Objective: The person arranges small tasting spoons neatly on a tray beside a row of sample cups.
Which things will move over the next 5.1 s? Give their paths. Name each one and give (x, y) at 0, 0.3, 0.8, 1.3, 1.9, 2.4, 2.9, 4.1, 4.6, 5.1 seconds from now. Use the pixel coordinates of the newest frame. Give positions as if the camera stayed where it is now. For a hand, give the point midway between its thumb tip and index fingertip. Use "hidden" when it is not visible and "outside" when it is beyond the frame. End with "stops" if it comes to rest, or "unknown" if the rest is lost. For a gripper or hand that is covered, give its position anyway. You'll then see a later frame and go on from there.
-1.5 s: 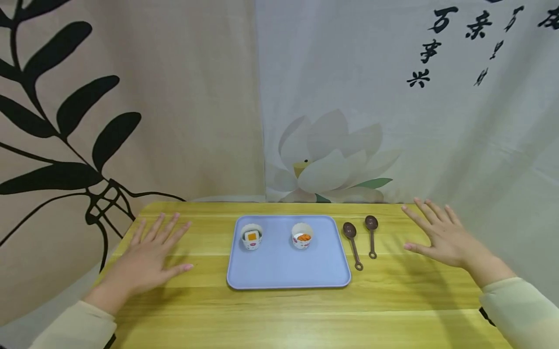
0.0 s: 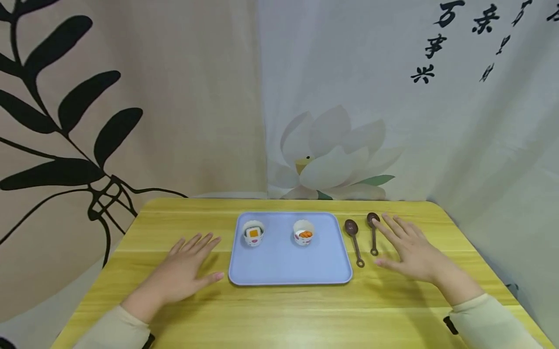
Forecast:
left hand: (217, 254) (222, 255) (229, 258) (234, 259) (236, 263) stops
right hand: (368, 239) (360, 242) (352, 248) (343, 251) (333, 257) stops

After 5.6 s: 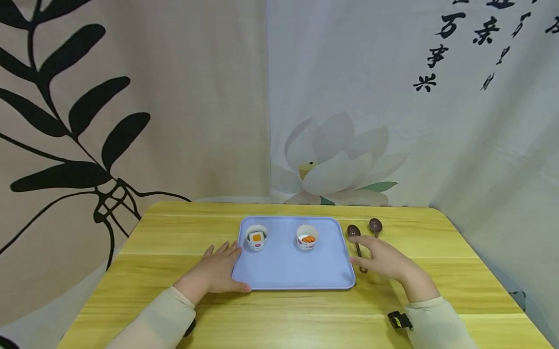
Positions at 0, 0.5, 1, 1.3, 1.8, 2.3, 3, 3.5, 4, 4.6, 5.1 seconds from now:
brown plastic spoon: (376, 234) (376, 234) (376, 234) (376, 234) (376, 234) (376, 240) (377, 240) (378, 240) (378, 243) stops
right hand: (345, 247) (358, 234) (367, 230) (370, 230) (373, 234) (373, 238) (372, 240) (372, 240) (372, 243) stops

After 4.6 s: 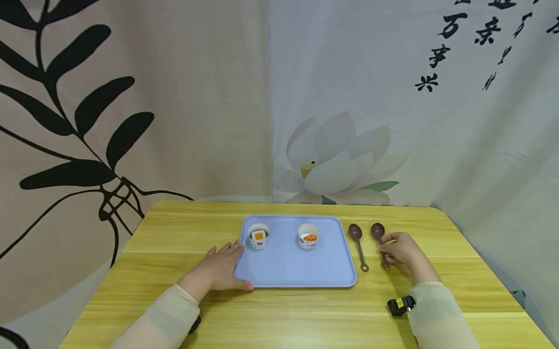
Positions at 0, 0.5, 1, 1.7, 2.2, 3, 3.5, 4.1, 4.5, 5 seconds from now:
brown plastic spoon: (382, 246) (380, 243) (381, 241) (374, 234) (364, 231) (345, 228) (330, 227) (318, 228) (310, 231) (301, 232)
right hand: (375, 245) (375, 244) (375, 241) (367, 235) (356, 233) (339, 229) (324, 227) (312, 229) (304, 231) (294, 233)

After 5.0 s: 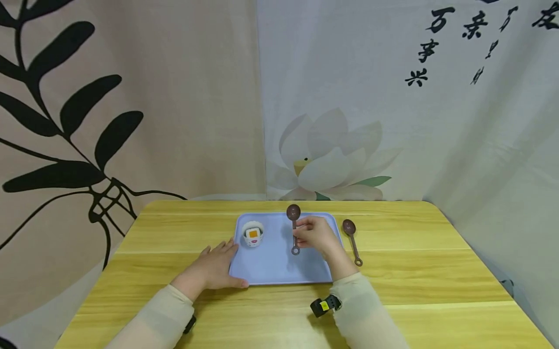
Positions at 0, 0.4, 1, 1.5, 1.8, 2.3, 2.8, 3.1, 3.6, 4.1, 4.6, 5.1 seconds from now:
brown plastic spoon: (294, 229) (287, 233) (279, 242) (277, 248) stops
right hand: (288, 230) (281, 234) (274, 243) (272, 249) (272, 251) (272, 250) (272, 250) (273, 250) (274, 249) (280, 242) (292, 234) (307, 230)

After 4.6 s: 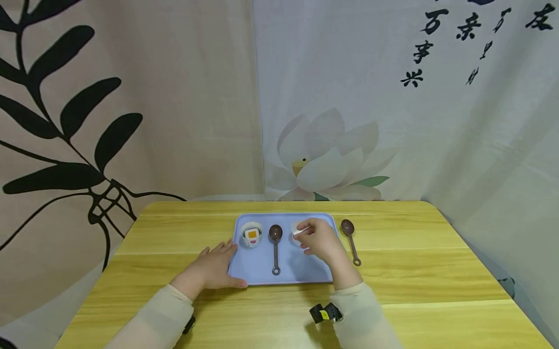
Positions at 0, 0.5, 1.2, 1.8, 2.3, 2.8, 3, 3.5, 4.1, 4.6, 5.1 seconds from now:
right hand: (291, 234) (305, 230) (336, 229) (345, 230) (346, 234) (348, 238) stops

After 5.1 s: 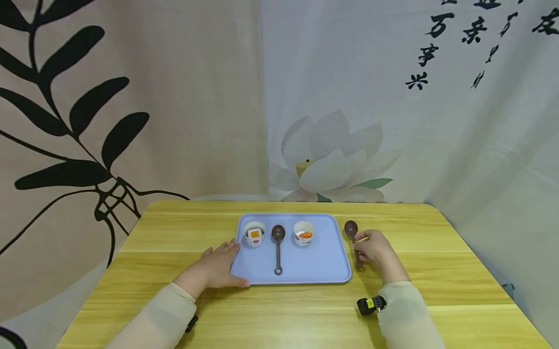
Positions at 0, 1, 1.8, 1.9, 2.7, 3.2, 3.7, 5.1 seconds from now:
brown plastic spoon: (355, 243) (352, 237) (334, 239) (333, 240) (328, 245) stops
right hand: (349, 243) (345, 236) (330, 239) (328, 239) (322, 244) stops

